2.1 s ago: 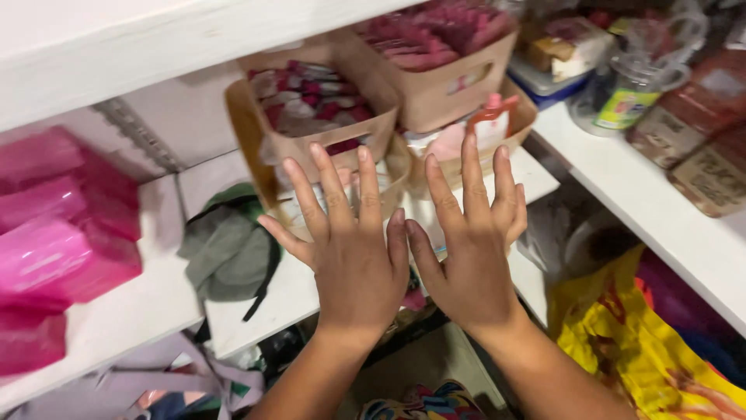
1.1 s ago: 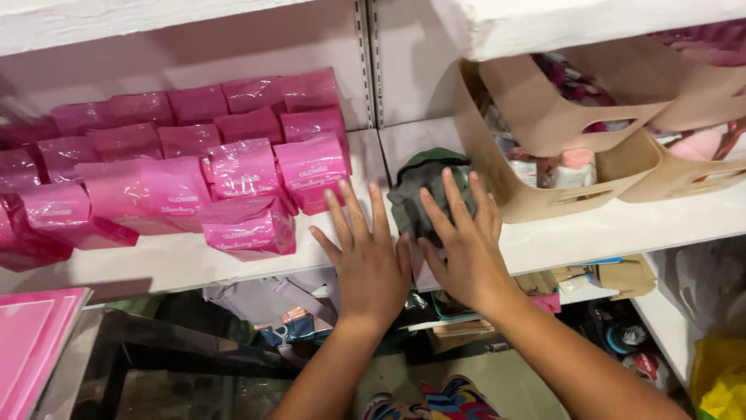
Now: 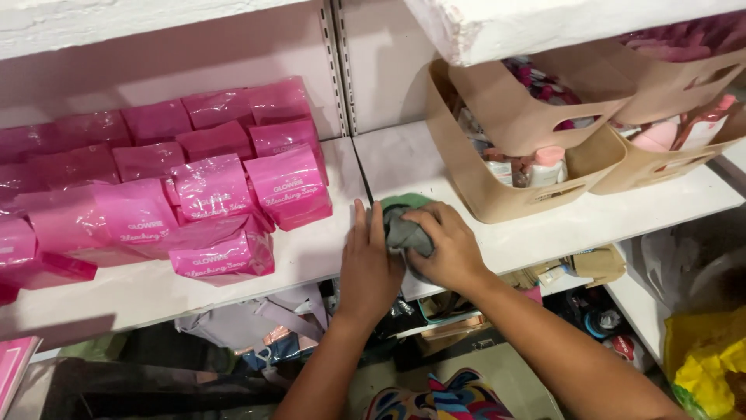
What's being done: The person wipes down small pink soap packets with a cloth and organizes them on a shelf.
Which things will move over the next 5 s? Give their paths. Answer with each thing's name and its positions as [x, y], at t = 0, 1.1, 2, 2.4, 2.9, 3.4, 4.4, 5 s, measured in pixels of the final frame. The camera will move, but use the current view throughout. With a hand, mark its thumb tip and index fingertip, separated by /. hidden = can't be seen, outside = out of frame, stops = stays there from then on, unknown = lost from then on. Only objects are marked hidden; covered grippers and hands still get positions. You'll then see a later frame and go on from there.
gray and green cloth: [408, 228] [437, 212] [431, 234] [438, 229] [435, 229] [434, 223] [425, 228] [426, 227]
pink soap packet: [288, 188] [288, 188] [288, 188] [287, 187] [307, 197] [349, 218] [372, 204] [372, 206]
left hand: [394, 255]/[373, 203] [399, 316]/[447, 307] [344, 190]/[340, 170] [333, 186]/[289, 141] [318, 198]/[319, 165] [356, 220]/[365, 181] [383, 227]/[357, 190] [381, 227]/[355, 193]
right hand: [412, 250]/[408, 216] [392, 244]/[386, 247] [395, 239]/[394, 202] [411, 222]/[406, 187] [406, 225]/[405, 189] [412, 219]/[422, 183] [398, 242]/[419, 189] [412, 241]/[430, 179]

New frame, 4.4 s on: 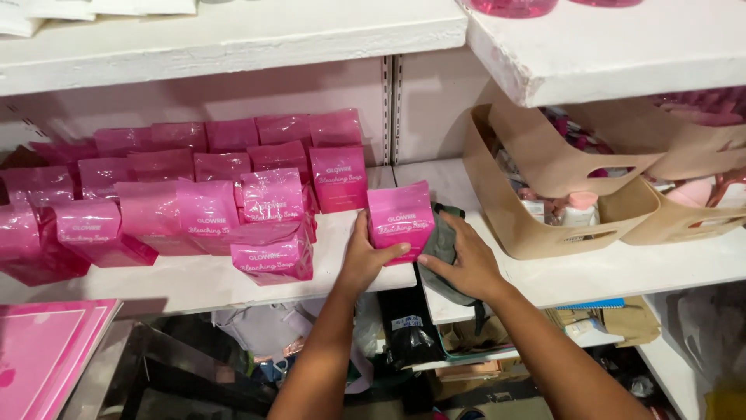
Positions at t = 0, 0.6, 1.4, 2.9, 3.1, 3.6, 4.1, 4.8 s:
gray and green cloth: [448, 251] [449, 249] [453, 251] [446, 224] [436, 241] [441, 223] [449, 250] [436, 251]
pink soap packet: [400, 222] [399, 223] [390, 227] [403, 258] [381, 232] [386, 255] [402, 225] [377, 212]
left hand: [407, 245]/[385, 208] [406, 245]/[383, 211] [393, 233]/[375, 221] [402, 265]/[398, 221] [381, 235]/[367, 206] [371, 248]/[383, 219] [424, 258]/[371, 204] [361, 211]/[360, 197]
right hand: [420, 261]/[444, 213] [434, 262]/[456, 204] [450, 253]/[456, 217] [443, 223]/[422, 220] [445, 241]/[438, 224] [443, 208]/[429, 201] [450, 246]/[435, 236] [431, 232]/[413, 220]

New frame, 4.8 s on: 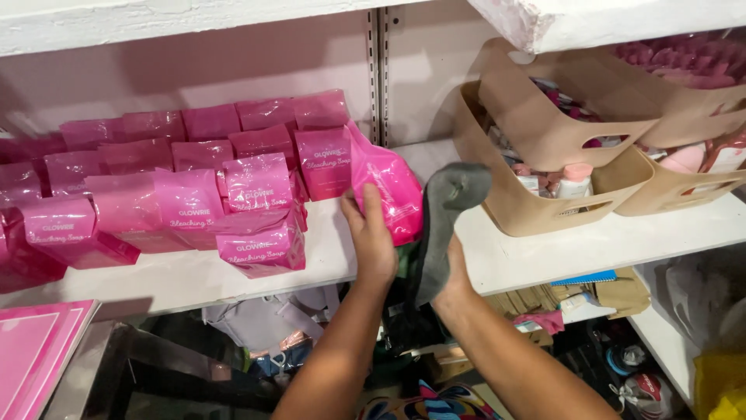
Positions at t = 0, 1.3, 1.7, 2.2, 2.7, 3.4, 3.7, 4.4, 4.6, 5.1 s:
gray and green cloth: [443, 228] [478, 242] [479, 235] stops
pink soap packet: [385, 187] [399, 187] [412, 169] [412, 149] [413, 129] [408, 127] [408, 125] [412, 135] stops
pink soap packet: [325, 162] [325, 162] [325, 162] [325, 162] [325, 162] [325, 162] [325, 162] [343, 164] [341, 165] [343, 172]
left hand: [366, 189]/[363, 177] [421, 201]/[367, 190] [430, 188]/[374, 173] [402, 192]/[387, 170] [410, 192]/[391, 150] [412, 189]/[401, 154] [408, 188]/[405, 155] [360, 211]/[327, 172] [362, 211]/[323, 176] [366, 210]/[317, 179]
right hand: [437, 209]/[417, 199] [463, 263]/[457, 209] [412, 198]/[424, 174] [422, 177]/[436, 152] [427, 179]/[437, 140] [426, 189]/[415, 151] [426, 190]/[419, 147] [361, 183]/[371, 149] [359, 170]/[372, 149] [368, 169]/[373, 167]

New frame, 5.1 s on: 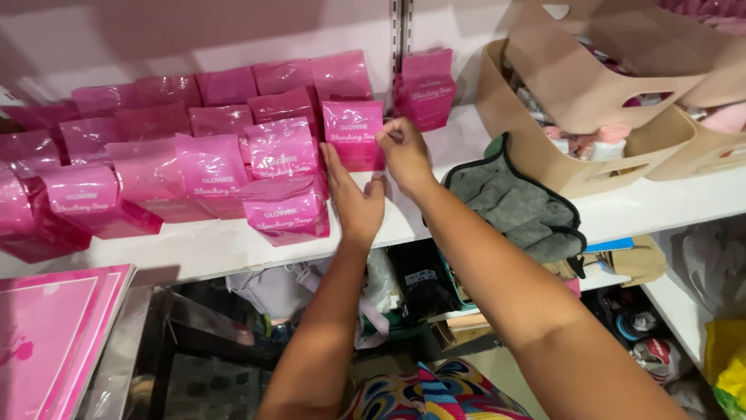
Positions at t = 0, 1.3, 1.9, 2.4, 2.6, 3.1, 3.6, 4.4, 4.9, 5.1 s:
gray and green cloth: [513, 210] [427, 158] [447, 168] [480, 233] [482, 218] [500, 155] [452, 195] [435, 183] [501, 228] [512, 235]
pink soap packet: [353, 135] [403, 154] [411, 183] [447, 168] [450, 183] [452, 204] [401, 157] [390, 166] [402, 166] [402, 167]
left hand: [377, 176]/[326, 144] [406, 170]/[416, 172] [397, 168]/[408, 162] [420, 156]/[405, 138] [446, 178]/[422, 149] [429, 178]/[448, 180] [374, 167]/[417, 163] [392, 169]/[419, 159] [375, 159]/[388, 151] [390, 167]/[383, 148]
right hand: [378, 134]/[382, 132] [415, 185]/[412, 140] [447, 159]/[461, 124] [482, 171]/[459, 156] [489, 188]/[460, 180] [498, 127]/[494, 130] [421, 197]/[422, 182] [429, 207]/[431, 158] [513, 243]/[497, 210] [514, 251]/[486, 214]

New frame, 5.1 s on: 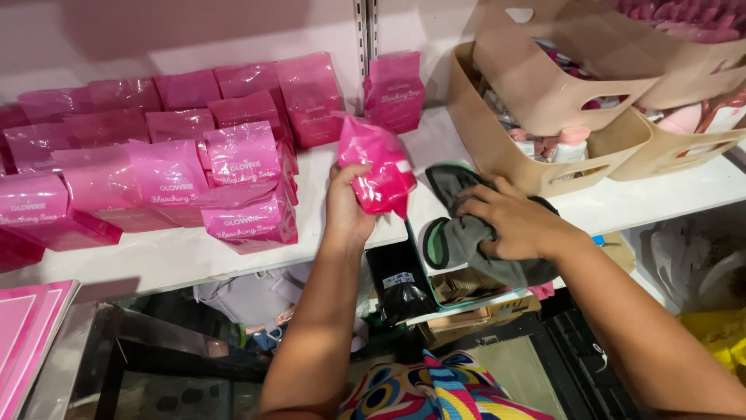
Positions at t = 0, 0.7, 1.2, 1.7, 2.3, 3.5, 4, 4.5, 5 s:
gray and green cloth: [484, 230] [500, 232] [500, 232] [500, 232] [500, 232] [500, 232] [500, 232] [500, 232] [486, 241]
pink soap packet: [375, 166] [383, 155] [410, 133] [411, 129] [408, 132] [393, 129] stops
pink soap packet: [312, 99] [312, 99] [312, 99] [312, 99] [312, 99] [312, 99] [297, 111] [317, 159] [377, 187]
left hand: [363, 166]/[357, 147] [410, 175]/[354, 139] [406, 182]/[382, 140] [403, 182]/[379, 139] [406, 188]/[379, 146] [326, 164]/[305, 144] [319, 162]/[297, 145] [321, 164]/[301, 146] [376, 195]/[365, 173]
right hand: [487, 246]/[458, 211] [397, 187]/[412, 130] [420, 163]/[421, 125] [411, 164]/[422, 142] [409, 164]/[423, 149] [341, 158]/[350, 118] [340, 121]/[348, 113] [356, 166]/[362, 159] [449, 255]/[458, 193]

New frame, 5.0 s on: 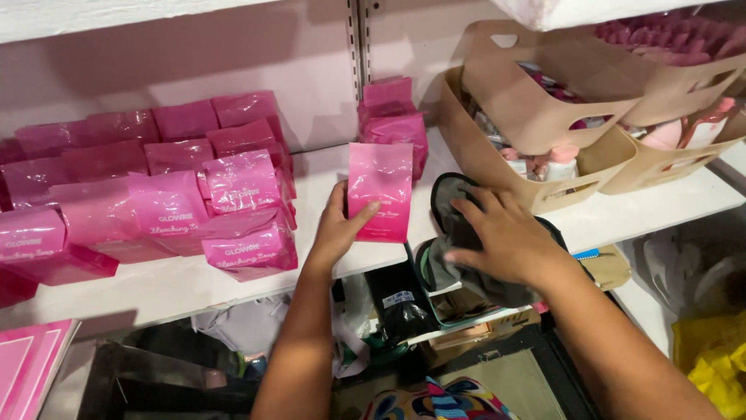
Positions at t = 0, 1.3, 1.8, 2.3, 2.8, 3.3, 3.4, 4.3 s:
gray and green cloth: [484, 243] [384, 233] [357, 221] [383, 258] [443, 234] [457, 185] [469, 196] [441, 229]
pink soap packet: [380, 192] [314, 137] [324, 140] [340, 151] [410, 161] [436, 240] [432, 235] [388, 163]
left hand: [376, 203]/[364, 183] [331, 167]/[276, 157] [342, 173]/[292, 156] [341, 166]/[318, 160] [388, 176]/[387, 181] [400, 198]/[415, 194] [397, 191]/[416, 191] [365, 172]/[382, 172]
right hand: [449, 258]/[455, 199] [345, 259]/[336, 228] [313, 190]/[313, 163] [369, 260]/[360, 229] [450, 236]/[464, 182] [456, 179]/[451, 156] [468, 178]/[455, 165] [458, 222]/[436, 217]

